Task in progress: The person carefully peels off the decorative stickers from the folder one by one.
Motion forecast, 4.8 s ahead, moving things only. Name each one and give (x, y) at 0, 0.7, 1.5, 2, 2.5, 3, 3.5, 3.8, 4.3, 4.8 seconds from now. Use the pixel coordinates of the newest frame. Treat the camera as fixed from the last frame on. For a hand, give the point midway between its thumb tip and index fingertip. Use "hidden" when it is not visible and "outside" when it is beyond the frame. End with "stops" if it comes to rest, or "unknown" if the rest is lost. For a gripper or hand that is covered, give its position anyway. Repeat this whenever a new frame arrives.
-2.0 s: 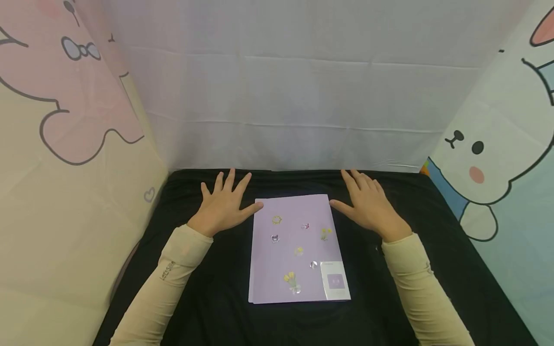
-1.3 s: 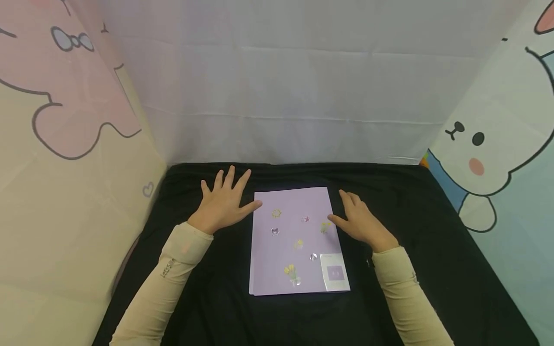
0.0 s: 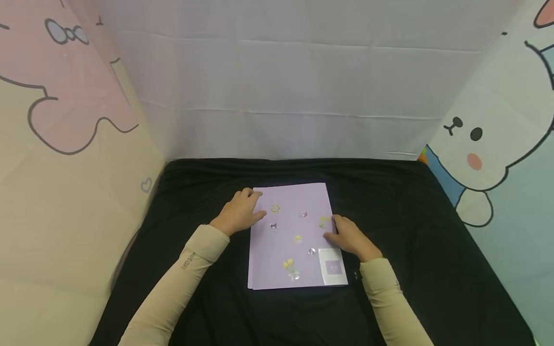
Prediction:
purple cartoon character sticker: (274, 226) (274, 226) (273, 226) (255, 221) (218, 222) stops
left hand: (262, 203) (267, 223) (266, 223) (247, 221) (210, 225) (204, 223) (225, 215) (248, 208) (270, 204) (274, 207)

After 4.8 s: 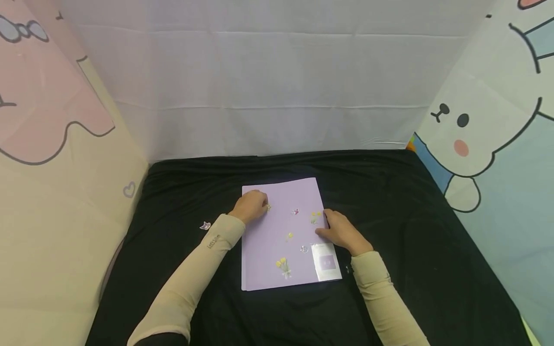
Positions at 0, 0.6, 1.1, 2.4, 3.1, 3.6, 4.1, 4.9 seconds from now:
round flower wreath sticker: (267, 207) (268, 208) (270, 207) (217, 212) stops
left hand: (265, 206) (265, 206) (265, 205) (211, 210) (203, 211) (230, 203) (265, 203) (293, 213)

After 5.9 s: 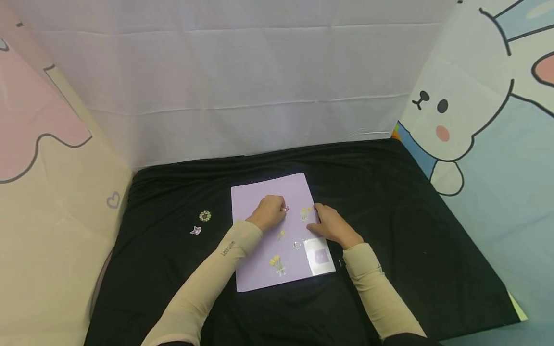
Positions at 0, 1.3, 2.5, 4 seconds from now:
pink cartoon character sticker: (286, 209) (286, 209) (224, 226) hidden
left hand: (283, 210) (283, 210) (220, 226) (254, 212)

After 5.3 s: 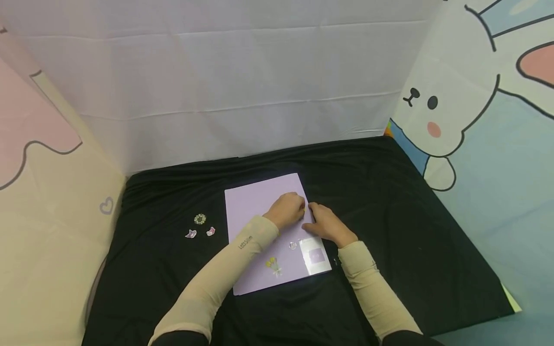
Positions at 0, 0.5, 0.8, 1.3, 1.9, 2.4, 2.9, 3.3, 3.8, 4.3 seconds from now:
yellow flower sprig sticker: (304, 210) (304, 210) (304, 210) (304, 209) (289, 211) (226, 230) (187, 254) stops
left hand: (301, 209) (302, 209) (302, 209) (303, 208) (288, 206) (227, 223) (186, 248) (185, 245) (213, 233) (266, 231)

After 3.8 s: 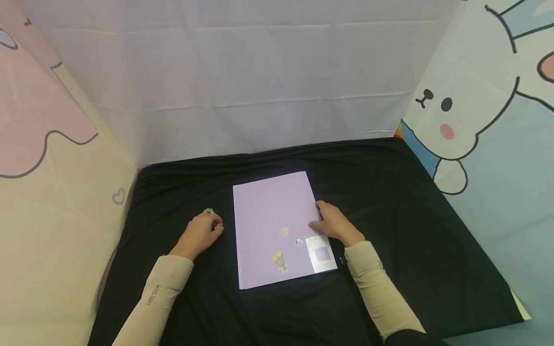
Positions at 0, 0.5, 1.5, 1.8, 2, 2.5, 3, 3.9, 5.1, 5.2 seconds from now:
small yellow flower sticker: (284, 232) (284, 232) (283, 231) (283, 231) hidden hidden hidden (195, 239) (210, 255) (210, 255)
left hand: (221, 226) (273, 226) (282, 231) (282, 230) (281, 229) (281, 229) (254, 232) (193, 251) (267, 244) (273, 248)

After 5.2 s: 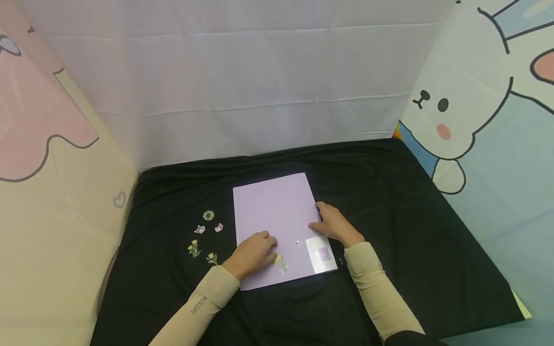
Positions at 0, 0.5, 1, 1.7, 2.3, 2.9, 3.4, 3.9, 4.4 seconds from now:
left hand: (274, 250) (280, 257) stops

